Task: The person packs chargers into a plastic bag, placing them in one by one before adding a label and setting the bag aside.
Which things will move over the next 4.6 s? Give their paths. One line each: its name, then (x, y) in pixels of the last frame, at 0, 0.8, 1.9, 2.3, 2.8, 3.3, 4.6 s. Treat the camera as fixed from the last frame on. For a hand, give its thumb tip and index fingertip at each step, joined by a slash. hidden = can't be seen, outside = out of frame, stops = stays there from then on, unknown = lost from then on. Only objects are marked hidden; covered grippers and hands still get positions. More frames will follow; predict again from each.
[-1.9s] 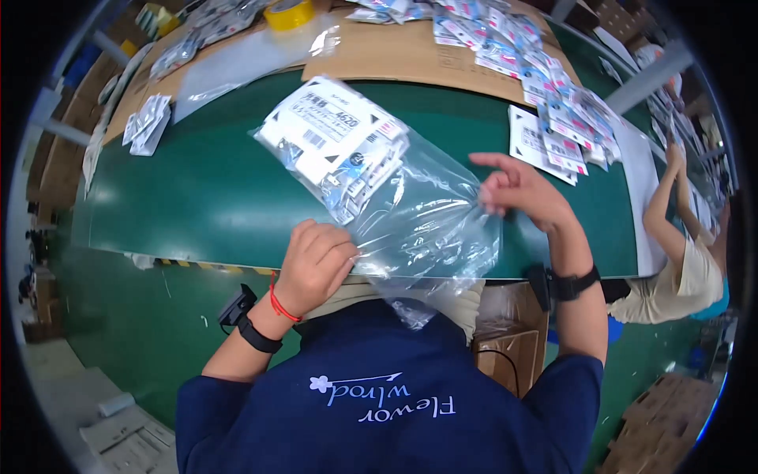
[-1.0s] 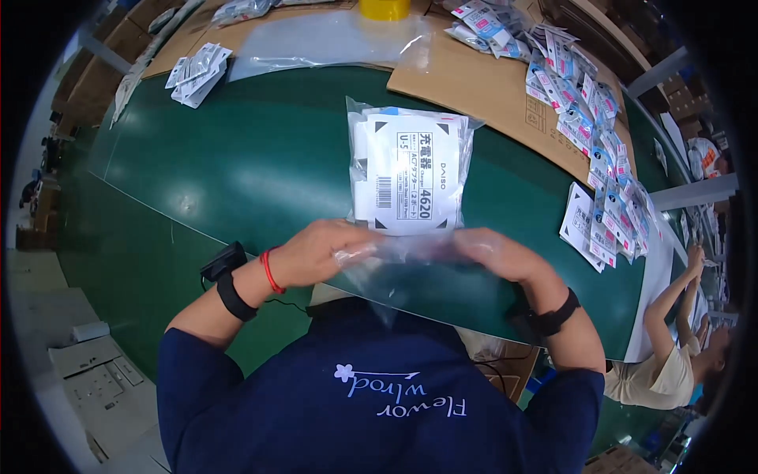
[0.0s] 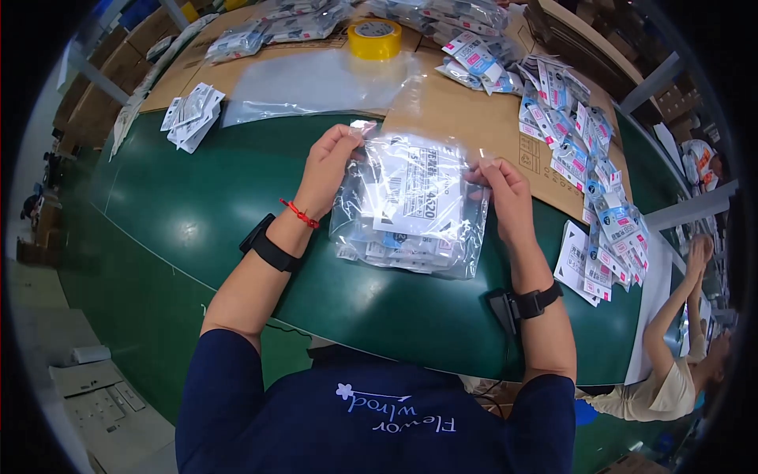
filled plastic bag with white label: (411, 201) (412, 204) (410, 201) (416, 203) (395, 196) (411, 225) outside
left hand: (357, 136)/(362, 140) (366, 149)/(362, 152) (360, 135)/(358, 117) (398, 177)/(410, 151) (357, 134)/(344, 127) (383, 202)/(398, 187) (363, 45)/(359, 47)
right hand: (484, 164)/(474, 172) (474, 170)/(476, 188) (465, 164)/(478, 133) (465, 210)/(457, 187) (460, 199)/(446, 187) (474, 210)/(456, 195) (477, 224)/(462, 211)

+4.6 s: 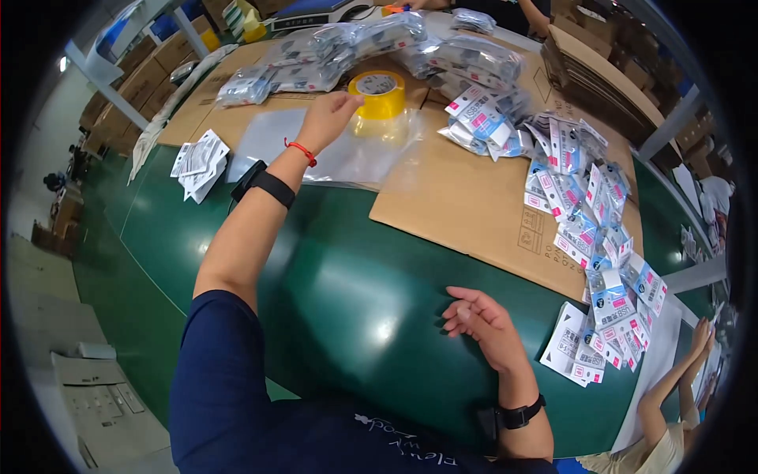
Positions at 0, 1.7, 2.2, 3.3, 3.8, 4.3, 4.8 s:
clear plastic bag: (326, 152) (396, 319) (400, 302) stops
bunch of USB charger packs: hidden hidden hidden (531, 216) (541, 191) (453, 254) (488, 285)
left hand: (362, 103)/(359, 103) (366, 286)/(359, 255) (390, 312)/(397, 275) (424, 328)/(441, 296) (435, 318)/(452, 279) (454, 310)/(460, 265) (442, 289)/(457, 279)
right hand: (461, 310)/(449, 292) (468, 390)/(476, 355) (642, 311)/(664, 307) (549, 221)/(548, 203) (554, 221)/(554, 218) (514, 293)/(509, 269) (529, 284)/(531, 266)

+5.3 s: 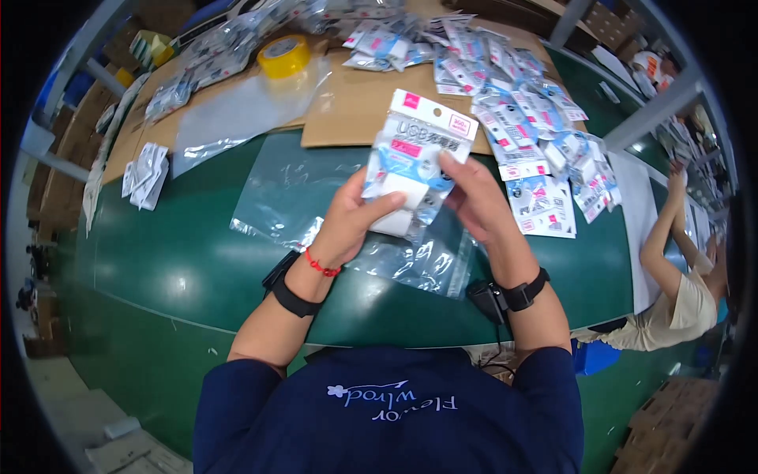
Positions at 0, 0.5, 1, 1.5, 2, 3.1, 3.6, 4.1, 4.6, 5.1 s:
clear plastic bag: (349, 216) (349, 216) (349, 216) (349, 216) (349, 216) (349, 216) (354, 210) (352, 224) (358, 230) (374, 235)
bunch of USB charger packs: (415, 164) (368, 222) (352, 205) (343, 204) (335, 204) (403, 197) (513, 210) (464, 262) (404, 231) (372, 222)
USB charger pack: hidden hidden (504, 116) (447, 108) (413, 112) (403, 261) (518, 239) (468, 274) (416, 249) (373, 235)
left hand: (397, 194)/(395, 167) (331, 183)/(365, 170) (326, 184)/(334, 150) (330, 185)/(330, 149) (325, 183)/(326, 148) (396, 187)/(387, 136) (434, 222)/(422, 221) (434, 239)/(428, 236) (462, 325)/(471, 309) (473, 349)/(482, 336)
right hand: (440, 157)/(427, 147) (404, 252)/(367, 246) (525, 147)/(526, 138) (456, 74)/(458, 72) (441, 131)/(428, 110) (442, 221)/(429, 181) (532, 204)/(523, 186) (459, 253)/(451, 240) (427, 235)/(418, 227) (396, 209)/(392, 204)

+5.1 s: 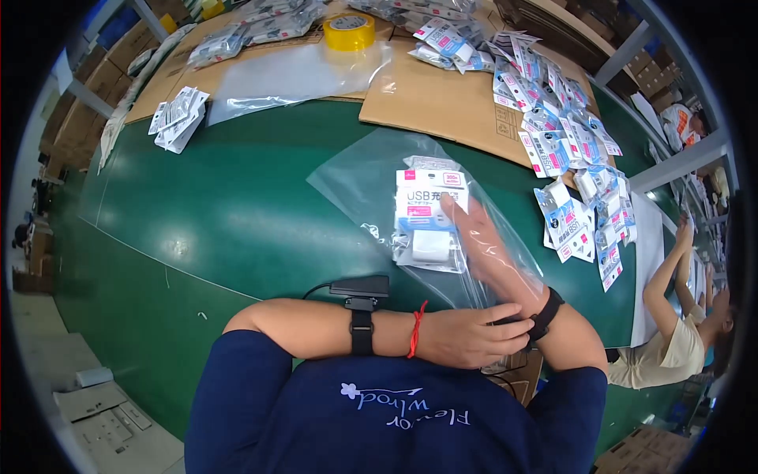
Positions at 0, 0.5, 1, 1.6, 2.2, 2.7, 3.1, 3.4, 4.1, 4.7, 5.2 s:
clear plastic bag: (420, 219) (400, 229) (390, 233) (407, 247) (414, 227) (426, 245) stops
bunch of USB charger packs: (430, 204) (380, 212) (340, 195) (336, 191) (332, 178) stops
USB charger pack: (430, 217) (379, 220) (336, 202) (328, 200) (327, 183) stops
USB charger pack: (559, 213) (559, 213) (559, 213) (559, 213) (559, 213) (541, 178) (438, 191) (433, 193) (432, 196) (472, 231) (487, 237)
USB charger pack: hidden hidden hidden hidden (551, 151) (551, 151) (548, 139) (494, 127) (497, 133) (494, 175) (515, 187)
left hand: (492, 350)/(502, 339) (479, 364)/(491, 355) (469, 370)/(495, 360) (417, 239)/(418, 183) (416, 242)/(420, 189) (464, 238)/(471, 210) (422, 183)/(437, 183) (414, 183)/(429, 183) (407, 194)/(414, 174) (462, 218)/(460, 191) (481, 214)/(481, 199)
right hand: (444, 200)/(437, 195) (413, 223)/(412, 213) (374, 214)/(376, 199) (391, 222)/(379, 199) (515, 269)/(502, 259) (537, 203)/(547, 163) (521, 148)/(535, 129) (488, 157)/(491, 129) (507, 128)/(496, 117) (498, 204)/(495, 167) (514, 221)/(521, 181)

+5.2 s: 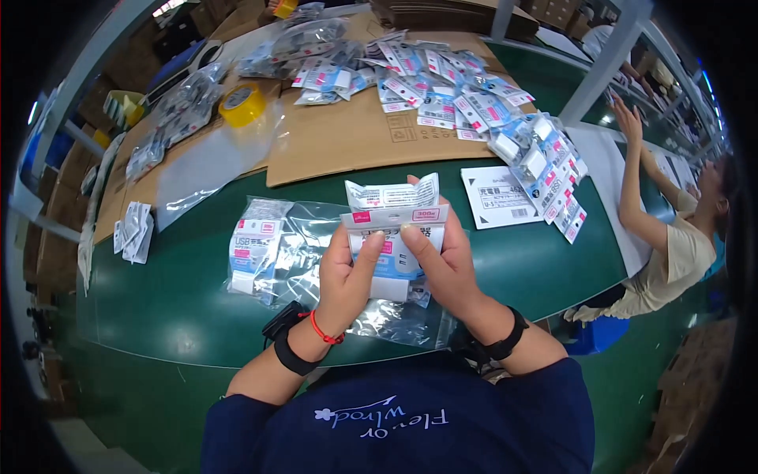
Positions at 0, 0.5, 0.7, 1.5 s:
clear plastic bag: (317, 258) (340, 265) (345, 259) (316, 266)
USB charger pack: (394, 251) (491, 265) (474, 298) (343, 268)
USB charger pack: (393, 197) (481, 244) (463, 279) (321, 250)
left hand: (378, 233)/(380, 217) (419, 281)/(410, 278) (418, 281)/(412, 276) (440, 324)/(445, 309)
right hand: (410, 226)/(411, 183) (496, 228)/(486, 215) (464, 279)/(450, 258) (333, 247)/(327, 235)

